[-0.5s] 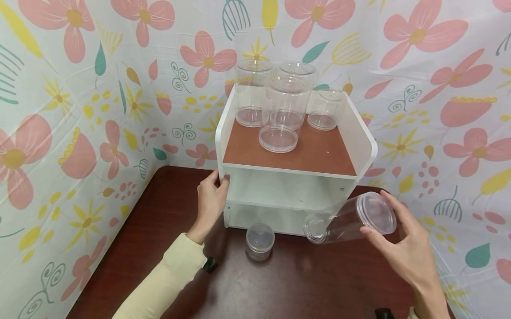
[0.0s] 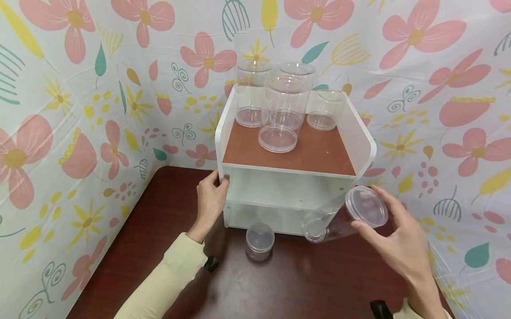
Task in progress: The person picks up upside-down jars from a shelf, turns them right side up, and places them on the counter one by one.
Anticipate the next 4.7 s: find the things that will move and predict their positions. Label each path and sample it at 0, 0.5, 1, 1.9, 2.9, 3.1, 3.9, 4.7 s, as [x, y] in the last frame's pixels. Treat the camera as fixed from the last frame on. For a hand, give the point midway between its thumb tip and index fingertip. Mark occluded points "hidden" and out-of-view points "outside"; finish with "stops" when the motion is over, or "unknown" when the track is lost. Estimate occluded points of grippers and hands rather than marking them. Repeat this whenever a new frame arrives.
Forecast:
tall narrow clear plastic jar: [342, 217] [313, 228] [298, 232] [290, 233] stops
right hand: [370, 206] [334, 212] [316, 217] [304, 218] [300, 223] [301, 224] [325, 205] [346, 147]

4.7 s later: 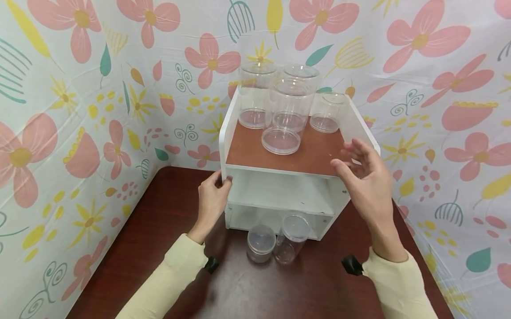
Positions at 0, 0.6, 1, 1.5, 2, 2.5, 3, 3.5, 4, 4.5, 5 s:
large wide clear plastic jar: [287, 116] [287, 116] [287, 116] [287, 116] [286, 116] [287, 116] [295, 117] [311, 122] [330, 131] [355, 144] [375, 165]
right hand: [350, 150] [326, 120] [315, 109] [303, 103] [299, 104] [298, 105] [308, 104] [326, 108] [352, 116] [375, 129] [399, 153]

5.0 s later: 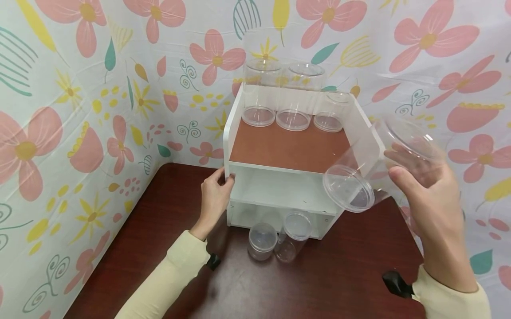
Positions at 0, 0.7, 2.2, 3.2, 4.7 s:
large wide clear plastic jar: [380, 165] [402, 185] [368, 211] [349, 215] [318, 213]
left hand: [241, 171] [242, 171] [241, 171] [241, 180] [289, 225]
right hand: [406, 153] [429, 172] [397, 203] [378, 208] [349, 209]

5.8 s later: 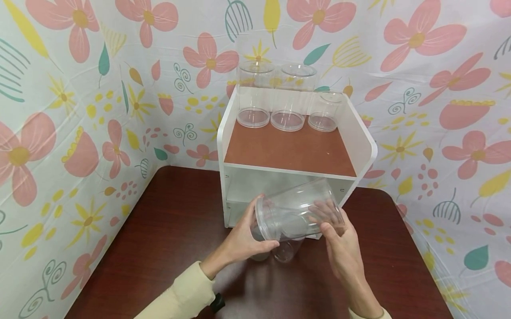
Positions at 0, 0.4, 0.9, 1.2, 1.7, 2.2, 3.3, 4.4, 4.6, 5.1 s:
large wide clear plastic jar: [298, 212] [286, 204] [270, 202] [263, 203] [249, 203] [236, 205] [218, 215] [226, 234] stops
left hand: [279, 217] [266, 211] [251, 207] [242, 205] [225, 203] [216, 201] [217, 204] [231, 223] [232, 223] [235, 224]
right hand: [331, 208] [347, 202] [359, 188] [352, 185] stops

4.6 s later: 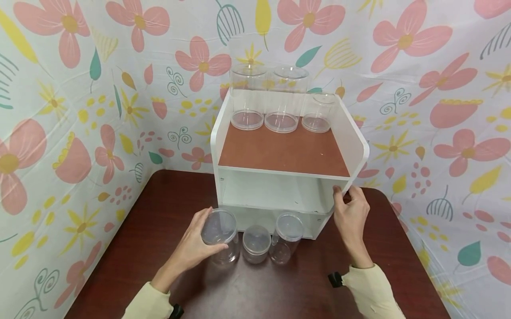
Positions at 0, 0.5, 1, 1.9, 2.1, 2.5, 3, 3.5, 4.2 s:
left hand: [228, 226] [231, 227] [234, 226] [227, 214] [221, 203] [208, 170] [199, 102] [225, 76] [244, 67]

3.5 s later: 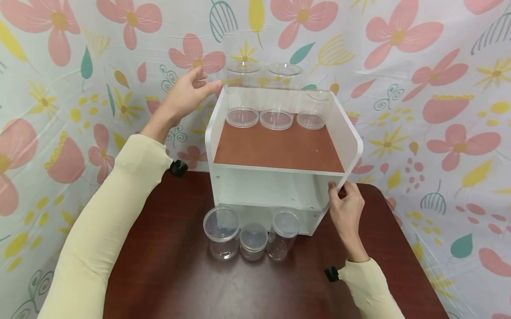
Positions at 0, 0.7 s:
left hand: [219, 73] [238, 65]

